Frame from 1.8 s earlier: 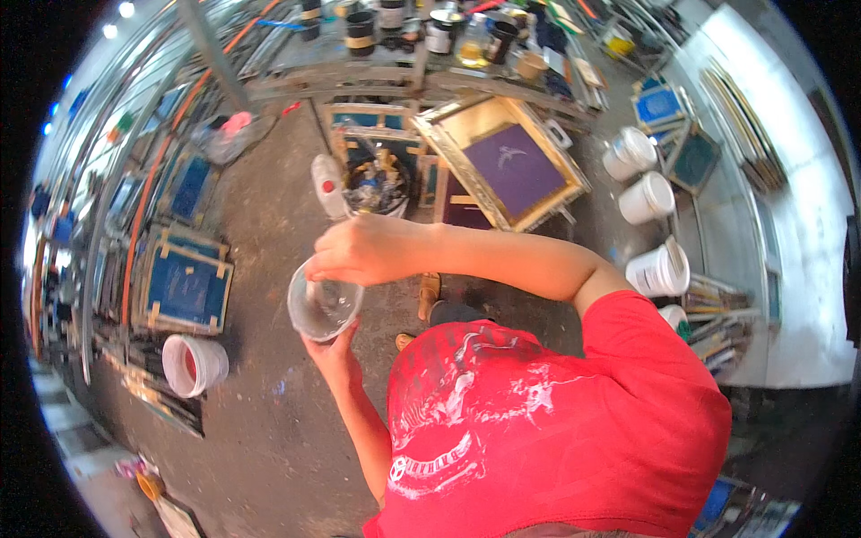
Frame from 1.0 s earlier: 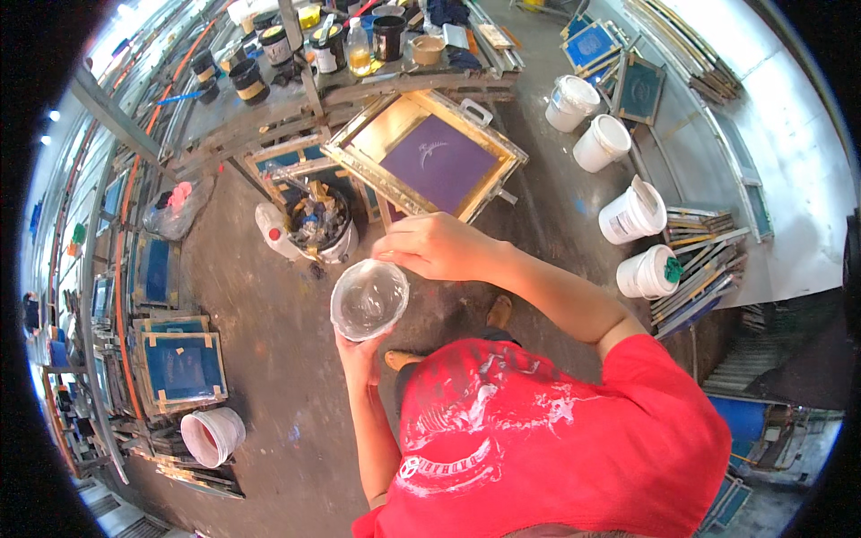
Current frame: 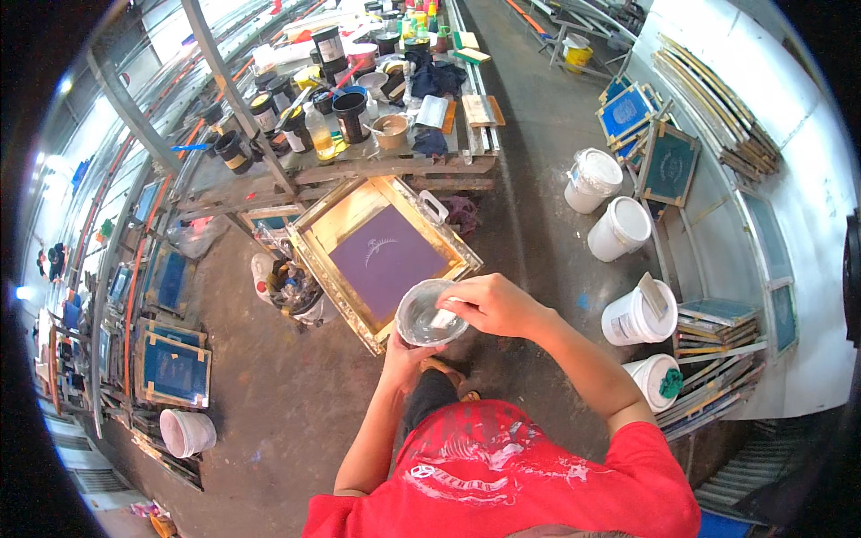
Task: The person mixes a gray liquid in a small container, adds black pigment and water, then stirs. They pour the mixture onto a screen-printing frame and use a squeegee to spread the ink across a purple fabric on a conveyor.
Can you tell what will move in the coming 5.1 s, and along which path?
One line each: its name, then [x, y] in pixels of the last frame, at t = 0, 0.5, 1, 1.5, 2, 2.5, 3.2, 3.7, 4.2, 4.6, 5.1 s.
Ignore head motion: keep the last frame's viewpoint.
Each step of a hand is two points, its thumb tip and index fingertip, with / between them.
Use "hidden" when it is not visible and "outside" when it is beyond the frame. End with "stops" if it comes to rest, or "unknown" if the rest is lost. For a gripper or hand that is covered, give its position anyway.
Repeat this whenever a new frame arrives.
clear plastic mixing cup: [432, 315] [419, 251] [398, 224] [399, 216] [395, 217] [387, 224] [388, 221] [386, 216] [397, 230] [395, 225] [398, 236]
pale flat stirring stick: [445, 315] [413, 233] [402, 191] [388, 181] [397, 199] [402, 205] [373, 188] [394, 183] [385, 193] [395, 184] [367, 228]
left hand: [445, 347]/[424, 307] [435, 276]/[404, 244] [419, 244]/[375, 229] [423, 229]/[379, 223] [422, 230]/[380, 220] [412, 238]/[371, 227] [409, 238]/[369, 224] [410, 230]/[370, 223] [417, 241]/[382, 232] [418, 237]/[383, 226] [427, 244]/[384, 237]
right hand: [450, 305]/[444, 301] [438, 221]/[426, 218] [418, 184]/[409, 184] [407, 164]/[400, 167] [421, 193]/[408, 198] [422, 193]/[406, 202] [399, 176]/[385, 188] [403, 172]/[397, 176] [401, 186]/[395, 190] [401, 184]/[400, 184] [347, 111]/[360, 84]

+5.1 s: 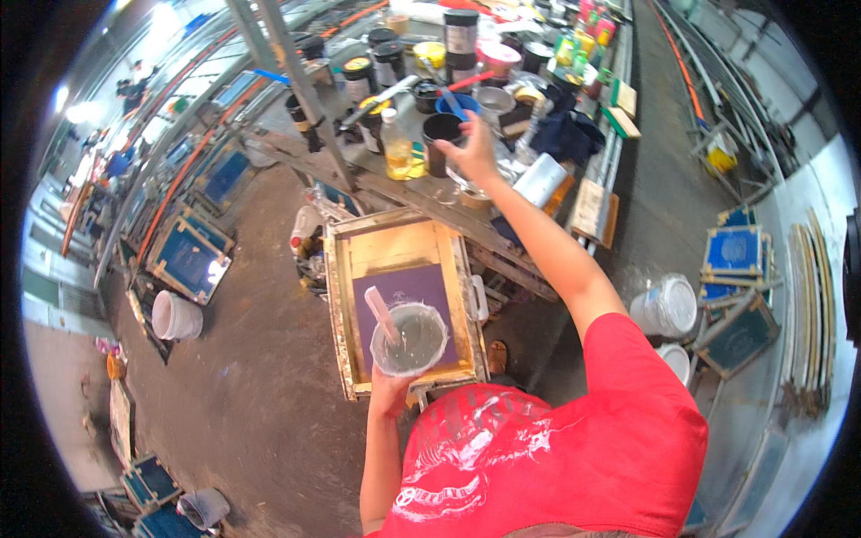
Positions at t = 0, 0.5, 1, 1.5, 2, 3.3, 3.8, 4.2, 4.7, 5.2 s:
clear plastic mixing cup: [409, 340] [364, 372] [362, 344] [370, 311] [385, 316] [395, 312] [392, 301] [378, 342] [376, 361] [405, 332]
pale flat stirring stick: [382, 315] [329, 359] [329, 326] [339, 290] [356, 297] [368, 289] [363, 278] [345, 325] [343, 347] [370, 315]
open black pigment jar: [443, 144] [448, 140] [460, 107] [431, 207] [415, 264] [407, 266] [417, 195] [460, 94] [452, 138] [442, 146]
left hand: [429, 372]/[398, 327] [388, 392]/[358, 370] [387, 370]/[353, 339] [394, 342]/[356, 308] [403, 345]/[365, 313] [413, 341]/[374, 306] [409, 334]/[371, 297] [400, 369]/[363, 341] [399, 383]/[361, 359] [418, 362]/[381, 322]
right hand: [433, 143]/[467, 111] [435, 144]/[471, 114] [453, 113]/[488, 75] [435, 242]/[443, 162] [434, 292]/[406, 230] [434, 290]/[386, 247] [419, 227]/[428, 137] [447, 94]/[488, 61] [437, 141]/[476, 113] [364, 303]/[353, 293]

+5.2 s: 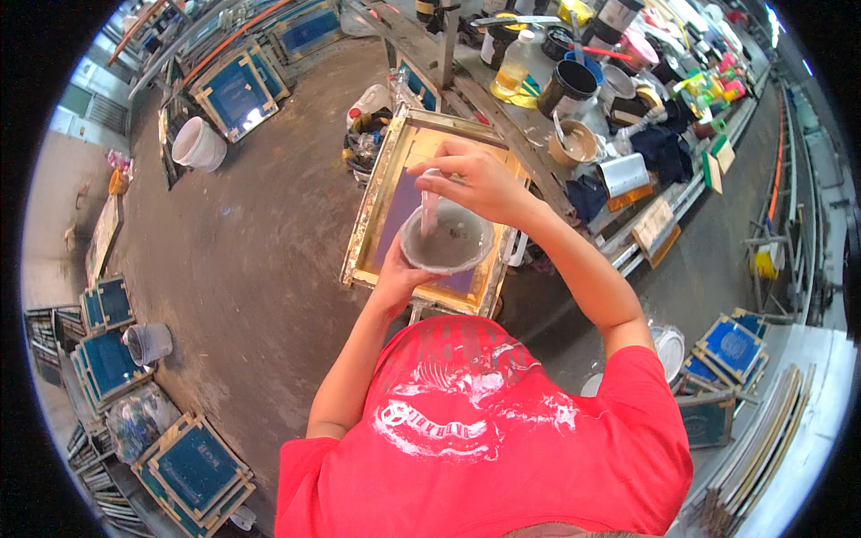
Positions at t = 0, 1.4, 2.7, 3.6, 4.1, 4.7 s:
clear plastic mixing cup: [447, 238] [450, 213] [457, 222] [459, 227] [450, 223] [454, 232]
pale flat stirring stick: [430, 202] [475, 224] [477, 207] [474, 206] [482, 203] [470, 218]
left hand: [447, 273]/[426, 217] [452, 255]/[430, 199] [457, 263]/[434, 203] [459, 266]/[432, 202] [451, 261]/[423, 204] [453, 273]/[433, 211]
right hand: [432, 186]/[423, 172] [491, 219]/[480, 213] [502, 204]/[499, 196] [509, 215]/[500, 203] [523, 214]/[516, 200] [505, 241]/[482, 229]

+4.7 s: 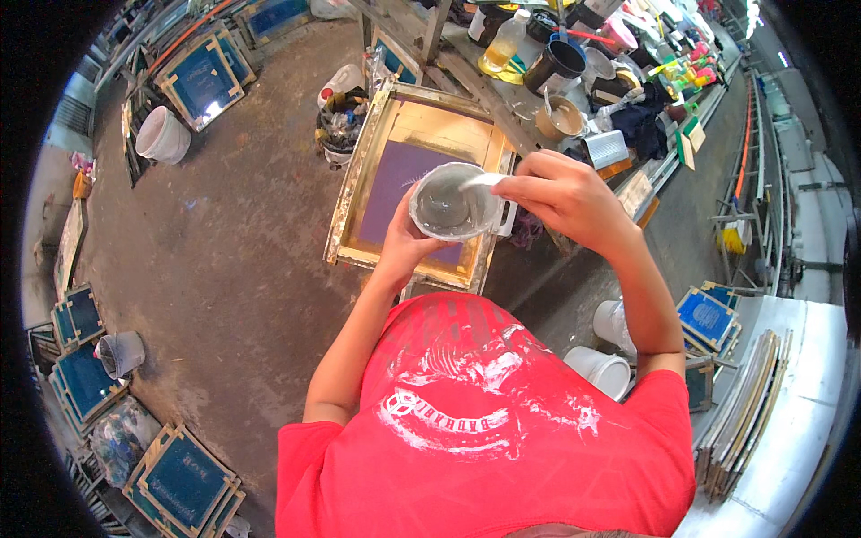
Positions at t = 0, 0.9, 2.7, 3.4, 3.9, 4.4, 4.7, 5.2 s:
pale flat stirring stick: [486, 180] [482, 207] [475, 191] [482, 209] [470, 191] [486, 176] [471, 219] [490, 212]
right hand: [520, 204]/[500, 191] [504, 201]/[493, 195] [511, 193]/[502, 181] [503, 200]/[494, 193] [506, 190]/[497, 180] [517, 193]/[507, 181] [505, 236]/[488, 229] [522, 224]/[505, 220]

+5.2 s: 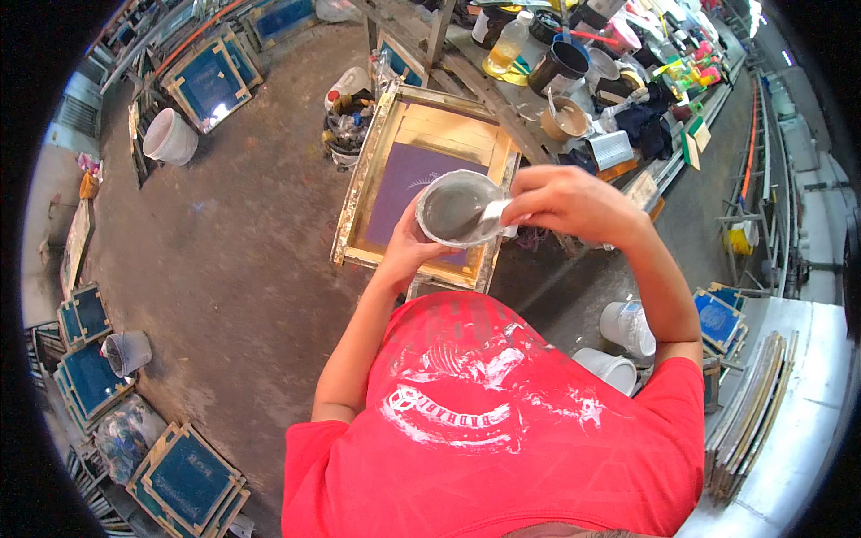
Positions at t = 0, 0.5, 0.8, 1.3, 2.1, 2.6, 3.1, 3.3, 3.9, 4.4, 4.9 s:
clear plastic mixing cup: [460, 210] [459, 202] [462, 200] [472, 204] [427, 218] [367, 257] [399, 179] [409, 182] [415, 184] [420, 184] [436, 179]
pale flat stirring stick: [494, 213] [500, 205] [493, 191] [510, 202] [444, 178] [371, 216] [408, 133] [421, 136] [429, 138] [436, 140] [455, 136]
clear bottle of yellowish liquid: [507, 44] [507, 44] [507, 44] [507, 44] [507, 44] [512, 45] [514, 98] [486, 144] [481, 152] [506, 147] [530, 152]
left hand: [460, 250]/[439, 189] [461, 242]/[434, 184] [461, 240]/[436, 179] [468, 237]/[442, 173] [437, 256]/[410, 204] [387, 285]/[354, 251] [414, 215]/[377, 172] [421, 220]/[382, 172] [425, 222]/[383, 171] [430, 222]/[389, 172] [443, 215]/[407, 164]
right hand: [525, 224]/[509, 220] [506, 206]/[499, 200] [517, 188]/[508, 180] [521, 190]/[511, 195] [480, 61]/[499, 58] [500, 37]/[526, 40] [506, 112]/[517, 66] [502, 178]/[491, 115] [508, 175]/[493, 132] [530, 170]/[528, 127] [547, 177]/[545, 133]

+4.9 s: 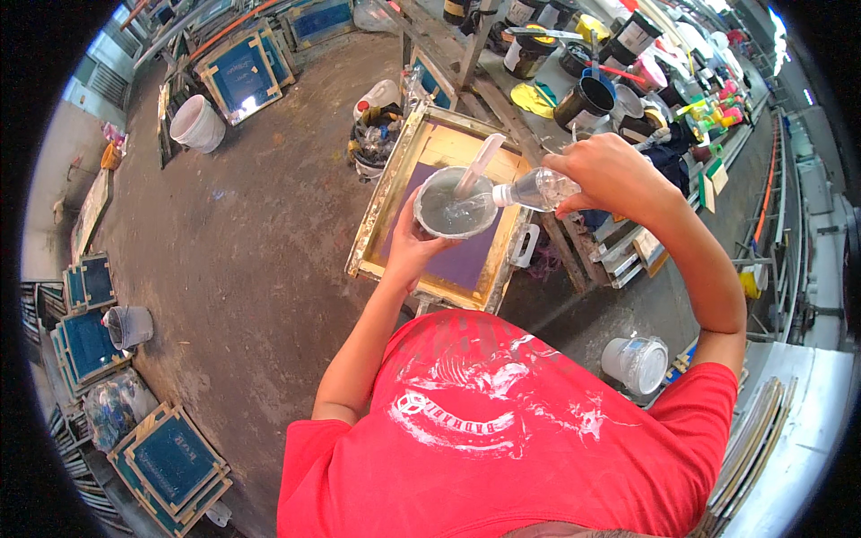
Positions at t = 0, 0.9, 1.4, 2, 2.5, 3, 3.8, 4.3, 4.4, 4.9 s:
clear plastic mixing cup: [456, 204] [370, 245] [363, 256] [434, 208] [440, 209] [448, 210] stops
pale flat stirring stick: [479, 164] [375, 198] [368, 213] [445, 215] [474, 213] [476, 215] [470, 192] [479, 196] [482, 213] [479, 220]
clear bottle of yellowish liquid: [549, 190] [540, 59] [537, 75] stops
left hand: [459, 241]/[430, 187] [390, 275]/[366, 239] [381, 286]/[354, 249] [441, 243]/[422, 197] [445, 250]/[421, 196] [452, 246]/[430, 199] stops
right hand: [564, 215]/[565, 172] [529, 59]/[549, 50] [519, 78]/[535, 79] [489, 231]/[459, 218] [493, 206]/[484, 201] [490, 206]/[483, 201] [495, 184]/[490, 178] [498, 194]/[491, 186] [492, 207]/[486, 201] [486, 215]/[482, 208]

